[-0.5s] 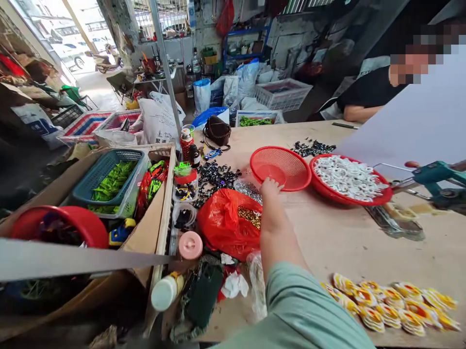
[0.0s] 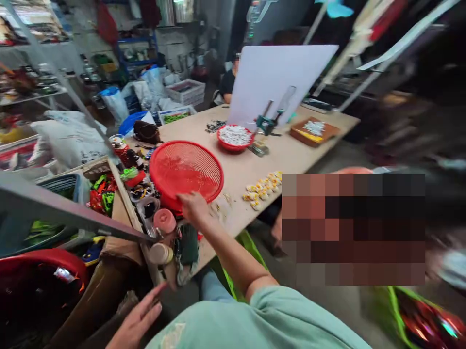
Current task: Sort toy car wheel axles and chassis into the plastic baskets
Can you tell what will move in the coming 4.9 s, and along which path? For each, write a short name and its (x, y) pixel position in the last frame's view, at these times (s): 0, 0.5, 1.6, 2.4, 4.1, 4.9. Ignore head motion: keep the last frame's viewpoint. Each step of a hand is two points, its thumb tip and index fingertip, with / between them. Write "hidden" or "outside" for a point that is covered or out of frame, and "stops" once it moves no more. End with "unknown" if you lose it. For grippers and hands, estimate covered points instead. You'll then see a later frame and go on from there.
red plastic basket: (186, 174) outside outside hidden hidden hidden
left hand: (155, 306)/(162, 277) outside outside outside unknown
right hand: (183, 202)/(176, 199) outside outside unknown

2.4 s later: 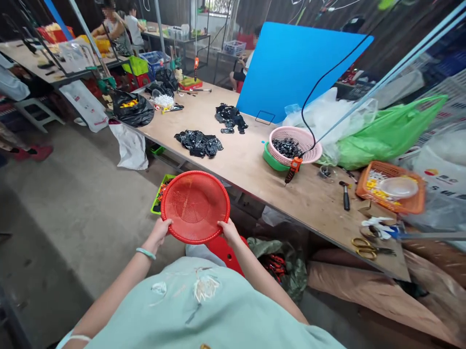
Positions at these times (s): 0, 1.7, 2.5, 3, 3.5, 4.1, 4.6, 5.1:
red plastic basket: (195, 207) (206, 109) stops
bunch of black toy car chassis: (189, 139) (194, 115) (193, 107) (204, 90) (204, 89) (204, 89) hidden hidden
bunch of black toy car chassis: hidden hidden (201, 112) (201, 112) (201, 132) (206, 109) (205, 114) (205, 114)
bunch of black toy car chassis: hidden (208, 129) (208, 129) (208, 129) (208, 129) (208, 129) (211, 137) (212, 137)
right hand: (219, 223)/(219, 216) (195, 135)/(198, 131) (196, 127)/(195, 126) (212, 108)/(213, 108) (202, 143)/(203, 138) (207, 110)/(209, 108) (217, 142)/(213, 142) (217, 137)/(218, 140)

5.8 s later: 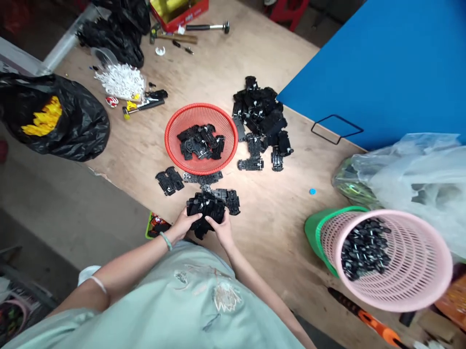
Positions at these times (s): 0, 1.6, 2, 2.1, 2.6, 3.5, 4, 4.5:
red plastic basket: (201, 139) (201, 139) (201, 139) (201, 139) (201, 139) (201, 139) (200, 142) (206, 181)
bunch of black toy car chassis: (206, 210) (202, 141) (202, 141) (202, 141) (202, 141) hidden hidden hidden
bunch of black toy car chassis: (188, 179) (193, 181) (195, 188) (200, 179) (204, 193) (199, 139) (202, 142) hidden
left hand: (203, 212)/(198, 204) (184, 175)/(176, 169) (185, 182)/(180, 177) unknown
right hand: (207, 214)/(216, 204) (203, 199)/(208, 194) (200, 206)/(204, 199) (209, 191)/(212, 180) (206, 194)/(213, 182) (209, 135)/(218, 128) (218, 167)/(238, 152) (232, 202)/(247, 183)

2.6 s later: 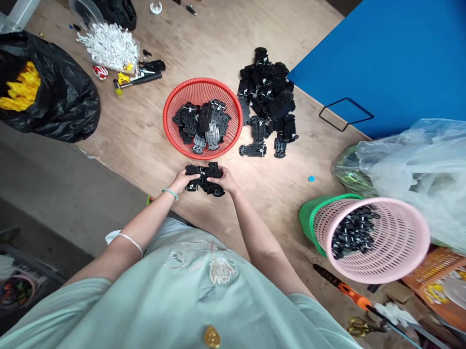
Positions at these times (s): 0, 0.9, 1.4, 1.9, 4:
red plastic basket: (202, 118) (202, 118) (203, 123) (207, 166) (206, 145)
bunch of black toy car chassis: (204, 178) (201, 120) (204, 124) hidden hidden
left hand: (201, 176)/(196, 171) (201, 118)/(194, 114) (181, 133)/(173, 116) (178, 155)/(179, 151) (184, 161)/(181, 158)
right hand: (206, 179)/(213, 168) (213, 115)/(222, 108) (219, 152)/(242, 136) (232, 188)/(248, 170) (234, 172)/(236, 165)

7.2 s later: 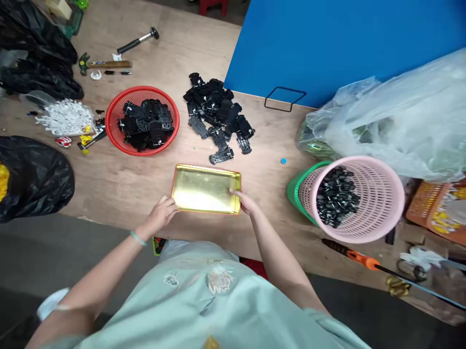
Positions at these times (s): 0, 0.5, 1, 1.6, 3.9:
pink plastic basket: (355, 199) (355, 199) (355, 199) (355, 199) (288, 124)
green plastic basket: (299, 191) (299, 191) (299, 191) (299, 191) (314, 190)
red and gold tin tray: (207, 189) (220, 192) (218, 186) stops
black toy car chassis: (244, 144) (244, 144) (241, 145) (242, 155) (244, 161)
black toy car chassis: (221, 156) (221, 156) (213, 147) (211, 141) (208, 145)
left hand: (177, 208)/(175, 215) (204, 180)/(205, 175) (214, 141)/(216, 143) (215, 151)/(211, 138) (257, 147)/(252, 150)
right hand: (230, 185)/(226, 185) (235, 164)/(232, 154) (239, 152)/(241, 149) (240, 157)/(242, 154) (290, 222)/(293, 216)

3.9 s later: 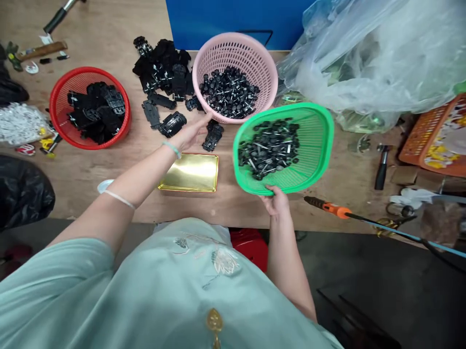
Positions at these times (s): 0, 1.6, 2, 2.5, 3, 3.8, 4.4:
green plastic basket: (283, 148) (189, 106) (95, 152) (88, 185) stops
red and gold tin tray: (189, 173) (189, 173) (189, 173) (189, 173) (186, 159) (248, 81) (243, 79)
batch of toy wheel axles: (269, 147) (180, 160) (180, 160) (180, 160) (186, 158) (246, 81) (241, 79)
left hand: (210, 114)/(212, 119) (159, 139)/(154, 128) (105, 189)/(102, 188) (165, 192)/(165, 191) (159, 158)/(160, 155) (204, 67)/(207, 65) (205, 75)/(207, 63)
right hand: (265, 186)/(268, 180) (209, 136)/(217, 125) (176, 191)/(169, 187) (176, 189)/(170, 187) (214, 158)/(216, 156) (292, 87)/(285, 88) (287, 75)/(285, 76)

